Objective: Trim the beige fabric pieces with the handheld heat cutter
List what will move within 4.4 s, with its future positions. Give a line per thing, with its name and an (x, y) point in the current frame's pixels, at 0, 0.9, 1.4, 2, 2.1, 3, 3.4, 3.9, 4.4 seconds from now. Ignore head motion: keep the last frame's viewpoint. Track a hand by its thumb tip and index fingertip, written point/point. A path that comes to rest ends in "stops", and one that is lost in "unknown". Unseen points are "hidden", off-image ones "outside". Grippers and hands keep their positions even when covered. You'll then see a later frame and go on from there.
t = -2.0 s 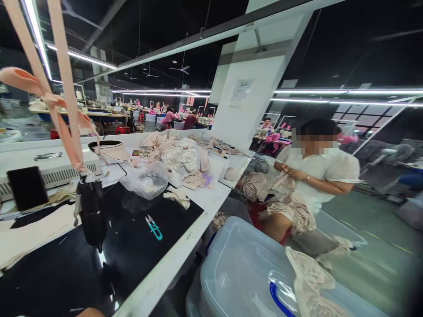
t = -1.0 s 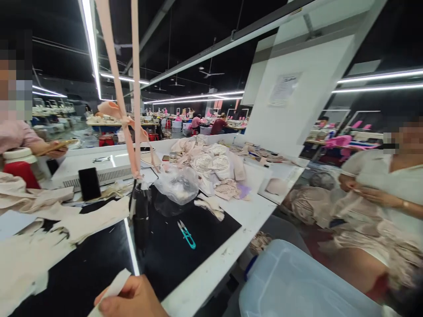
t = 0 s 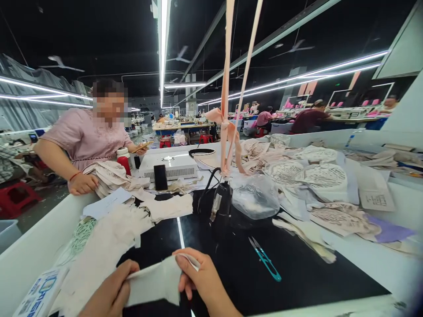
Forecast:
black handheld heat cutter: (221, 207) (221, 207) (221, 207) (207, 206) (201, 209) (196, 210) stops
beige fabric piece: (154, 283) (141, 292) (151, 299) (148, 303) (147, 303) (143, 299) stops
right hand: (176, 250)/(169, 256) outside/(175, 302) (232, 278)/(224, 263) (196, 214)/(205, 205) (189, 219)/(201, 205) (183, 219)/(194, 209) stops

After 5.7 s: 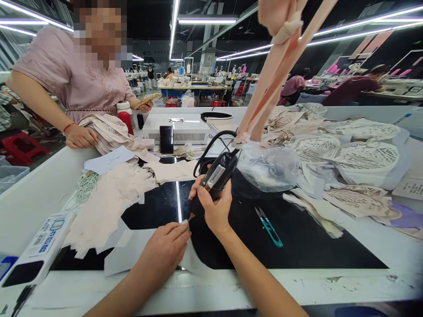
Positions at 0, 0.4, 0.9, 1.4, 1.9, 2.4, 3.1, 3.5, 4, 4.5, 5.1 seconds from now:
black handheld heat cutter: (217, 178) (237, 193) (234, 198) (230, 195) (235, 201) (236, 201) (233, 200) (234, 196) (226, 195) (225, 195) (228, 192)
beige fabric piece: (145, 246) (140, 236) (143, 239) (143, 238) (142, 238) (141, 237) (139, 237) (138, 237) (138, 235) (141, 234) (141, 233)
left hand: (184, 240)/(191, 232) (169, 238)/(177, 225) (191, 258)/(192, 244) (189, 256)/(191, 241) (188, 256)/(190, 240) (184, 253)/(188, 240) (181, 240)/(186, 237) (180, 241)/(185, 240) (177, 237)/(182, 236) (181, 242)/(191, 240) (180, 242)/(191, 238)
right hand: (195, 184)/(208, 178) (212, 198)/(226, 186) (210, 203)/(225, 191) (205, 201)/(221, 190) (209, 209)/(224, 195) (207, 210)/(224, 197) (206, 210)/(223, 200) (207, 204)/(223, 198) (201, 203)/(216, 190) (201, 202)/(215, 191) (204, 197)/(218, 186)

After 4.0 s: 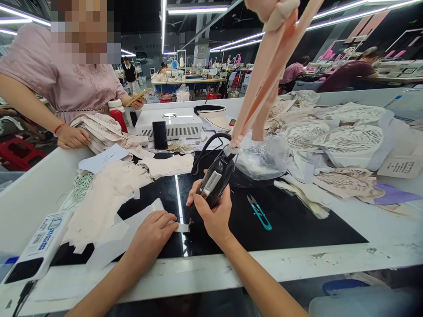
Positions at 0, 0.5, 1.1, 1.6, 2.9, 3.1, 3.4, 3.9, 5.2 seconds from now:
black handheld heat cutter: (213, 184) (213, 184) (215, 181) (218, 181) (228, 193) (227, 193) (228, 191) (212, 186) (219, 194)
left hand: (173, 228)/(177, 227) (176, 232)/(185, 230) (175, 232)/(186, 228) (174, 231)/(185, 227) (174, 239)/(182, 236) stops
right hand: (191, 193)/(204, 180) (190, 192)/(204, 181) (193, 188)/(207, 176) (194, 189)/(207, 184) (205, 202)/(215, 189) (205, 202)/(215, 190) (204, 201)/(214, 189) (189, 194)/(202, 188) (195, 202)/(208, 188)

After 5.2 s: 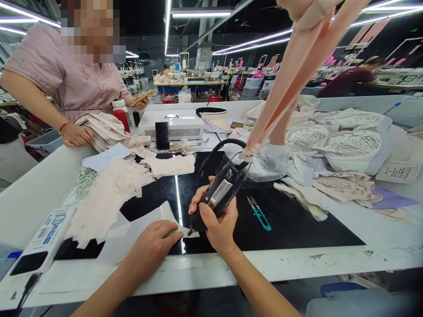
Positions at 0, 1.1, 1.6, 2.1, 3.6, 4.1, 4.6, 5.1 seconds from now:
black handheld heat cutter: (221, 193) (227, 194) (234, 176) (230, 182) (210, 183) (210, 187) stops
beige fabric piece: (143, 228) (144, 226) (166, 233) (162, 252) stops
left hand: (173, 237)/(183, 234) (172, 235)/(180, 230) (165, 236)/(171, 237) (186, 237)/(192, 225) (183, 245)/(186, 221) (180, 243)/(191, 213) (180, 243)/(193, 209) (179, 243)/(193, 209)
right hand: (198, 200)/(211, 187) (203, 200)/(216, 192) (212, 181)/(224, 173) (210, 190)/(221, 181) (192, 189)/(204, 184) (191, 194)/(201, 189) (190, 199)/(200, 191) (188, 199)/(198, 191)

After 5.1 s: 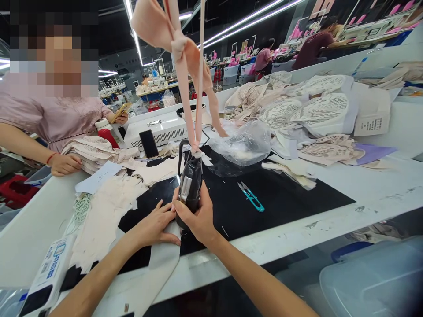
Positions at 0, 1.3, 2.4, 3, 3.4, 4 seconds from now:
black handheld heat cutter: (190, 186) (190, 184) (193, 174) (202, 186) (207, 191) (205, 184)
beige fabric piece: (164, 262) (162, 261) (166, 255) (166, 248) stops
left hand: (181, 245)/(188, 209) (179, 243)/(183, 231) (173, 243)/(177, 239) (166, 233)/(176, 230) (170, 225)/(179, 222) (167, 228)/(176, 224)
right hand: (172, 201)/(181, 191) (171, 198)/(180, 187) (174, 193)/(187, 184) (181, 200)/(190, 180) (186, 203)/(193, 185) (184, 195)/(191, 178)

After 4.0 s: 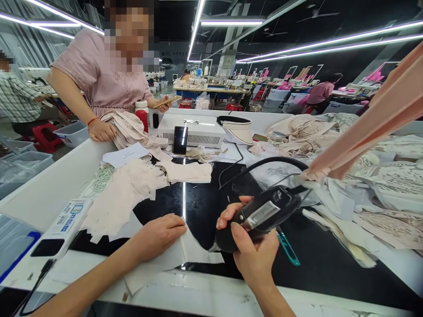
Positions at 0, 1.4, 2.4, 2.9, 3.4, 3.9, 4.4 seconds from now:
black handheld heat cutter: (263, 216) (227, 193) (245, 203) (231, 197) (227, 198) (260, 218) (261, 219)
beige fabric piece: (172, 254) (172, 252) (175, 255) (172, 255) (172, 255) (165, 246) (161, 245)
left hand: (181, 234)/(189, 233) (179, 233)/(185, 231) (187, 240)/(192, 239) (184, 247)/(192, 245) (183, 249)/(193, 246) (192, 251)/(198, 248) (190, 258)/(199, 257)
right hand: (230, 217)/(240, 200) (204, 194)/(213, 188) (220, 205)/(229, 200) (207, 203)/(217, 195) (207, 204)/(216, 196) (230, 220)/(241, 212) (231, 222)/(242, 215)

